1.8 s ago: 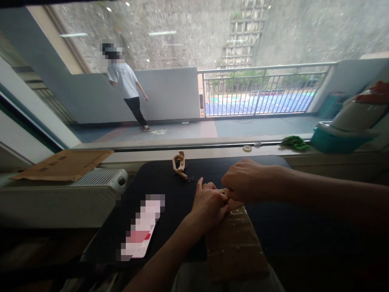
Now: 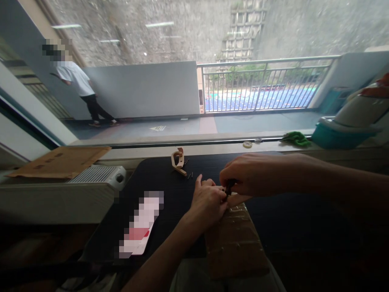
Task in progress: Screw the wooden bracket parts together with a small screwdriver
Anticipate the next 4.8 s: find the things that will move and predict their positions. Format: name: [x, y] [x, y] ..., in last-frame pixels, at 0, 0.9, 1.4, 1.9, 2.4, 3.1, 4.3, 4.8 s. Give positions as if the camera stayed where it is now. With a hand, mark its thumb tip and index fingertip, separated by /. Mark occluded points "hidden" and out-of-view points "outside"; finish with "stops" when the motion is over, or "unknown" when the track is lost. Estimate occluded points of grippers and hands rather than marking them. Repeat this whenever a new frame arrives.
wooden hook bracket: [232, 200] [232, 201] [231, 203] [232, 203] [232, 203] [231, 203] [221, 207] [221, 205]
left hand: [229, 202]/[226, 208] [229, 202]/[227, 207] [228, 202]/[226, 206] [229, 202]/[229, 199] [229, 203]/[228, 209] [227, 204]/[228, 206] [204, 217]/[202, 203] unknown
right hand: [236, 191]/[236, 194] [235, 188]/[239, 193] [233, 196]/[240, 198] [235, 193]/[237, 198] [235, 193]/[241, 199] [233, 194]/[233, 191] [236, 187]/[234, 183] unknown

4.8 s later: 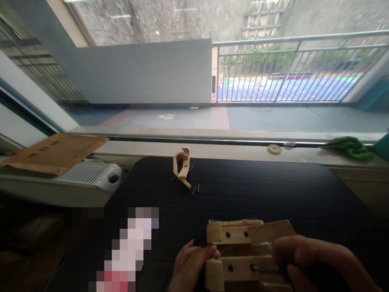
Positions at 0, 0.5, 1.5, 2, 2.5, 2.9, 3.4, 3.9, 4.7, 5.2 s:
small black-handled screwdriver: [282, 273] [283, 272] [278, 264] [282, 277] [288, 289] [292, 287] [291, 285] [293, 290] [291, 287] outside
wooden hook bracket: [244, 268] [245, 269] [261, 262] [263, 261] [263, 263] [264, 263] [265, 263] [265, 262] [265, 262] [267, 265]

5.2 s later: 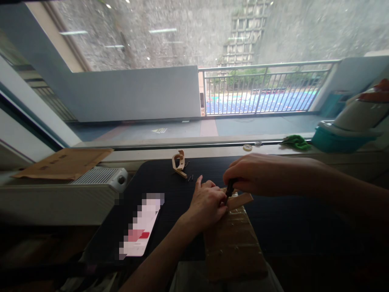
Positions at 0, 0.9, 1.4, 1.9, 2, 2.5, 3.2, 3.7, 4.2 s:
right hand: [239, 185]/[240, 192] [237, 187]/[239, 193] [237, 189]/[234, 196] [236, 188]/[238, 193] [235, 190]/[236, 192] [234, 188]/[235, 194] [235, 186]/[234, 192] [236, 188]/[230, 190] [232, 187]/[234, 191]

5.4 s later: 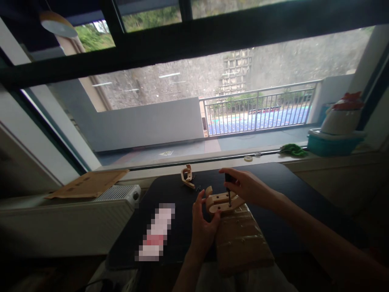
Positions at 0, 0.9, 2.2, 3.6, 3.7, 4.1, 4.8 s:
left hand: [217, 210]/[203, 192] [218, 214]/[205, 193] [218, 212]/[225, 208] [225, 209]/[231, 210] [224, 210]/[231, 210] [223, 210]/[230, 212] [224, 210]/[230, 213]
right hand: [226, 184]/[219, 173] [231, 182]/[223, 170] [227, 180]/[219, 175] [225, 178]/[221, 175] [225, 177]/[222, 176] [226, 180]/[222, 177] [229, 183]/[225, 180]

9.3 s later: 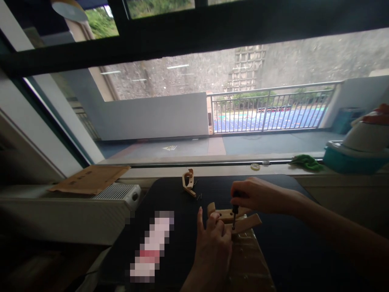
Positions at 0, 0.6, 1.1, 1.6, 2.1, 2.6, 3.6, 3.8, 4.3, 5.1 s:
small black-handled screwdriver: [235, 208] [234, 209] [234, 212] [234, 222] [236, 210] stops
right hand: [232, 203]/[236, 202] [233, 201]/[232, 203] [233, 206]/[233, 207] [234, 217]/[236, 221] [233, 201]/[235, 204] [236, 205]/[232, 204] [233, 203]/[233, 202] [234, 205]/[232, 204] [233, 203]/[234, 203] [233, 201]/[236, 203]

